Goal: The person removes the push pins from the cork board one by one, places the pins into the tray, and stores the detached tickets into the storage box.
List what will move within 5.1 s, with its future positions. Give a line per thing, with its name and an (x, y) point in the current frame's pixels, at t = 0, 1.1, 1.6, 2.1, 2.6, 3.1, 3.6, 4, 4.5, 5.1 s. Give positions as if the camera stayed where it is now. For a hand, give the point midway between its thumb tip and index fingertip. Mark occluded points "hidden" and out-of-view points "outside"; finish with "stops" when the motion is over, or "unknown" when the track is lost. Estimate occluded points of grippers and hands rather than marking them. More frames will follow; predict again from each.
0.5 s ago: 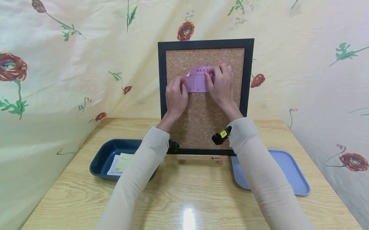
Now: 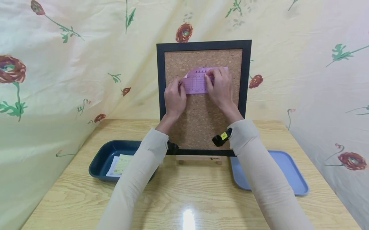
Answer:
pink paper ticket: (204, 80) (201, 83) (199, 86) (197, 90) (196, 96) (194, 101) (193, 107) (192, 113) (188, 118) (179, 124)
small push pin: hidden hidden hidden hidden hidden hidden hidden (219, 112) (222, 119) (229, 129)
left hand: (190, 81) (186, 85) (185, 89) (182, 93) (181, 98) (179, 104) (179, 110) (178, 115) (174, 120) (165, 126)
right hand: (213, 74) (216, 80) (218, 82) (222, 87) (224, 93) (225, 100) (225, 107) (226, 112) (230, 119) (237, 130)

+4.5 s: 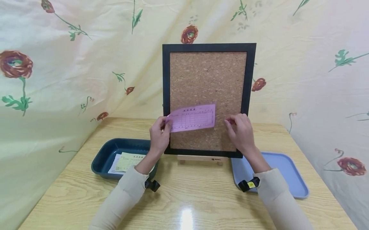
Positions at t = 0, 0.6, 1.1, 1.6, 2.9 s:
pink paper ticket: (192, 118) (183, 124) (175, 129) (164, 134) (129, 145)
small push pin: (225, 119) (232, 130) (240, 137) (250, 142) (268, 156)
left hand: (178, 120) (169, 126) (162, 131) (151, 137) (115, 152)
right hand: (233, 120) (240, 131) (248, 138) (257, 144) (276, 158)

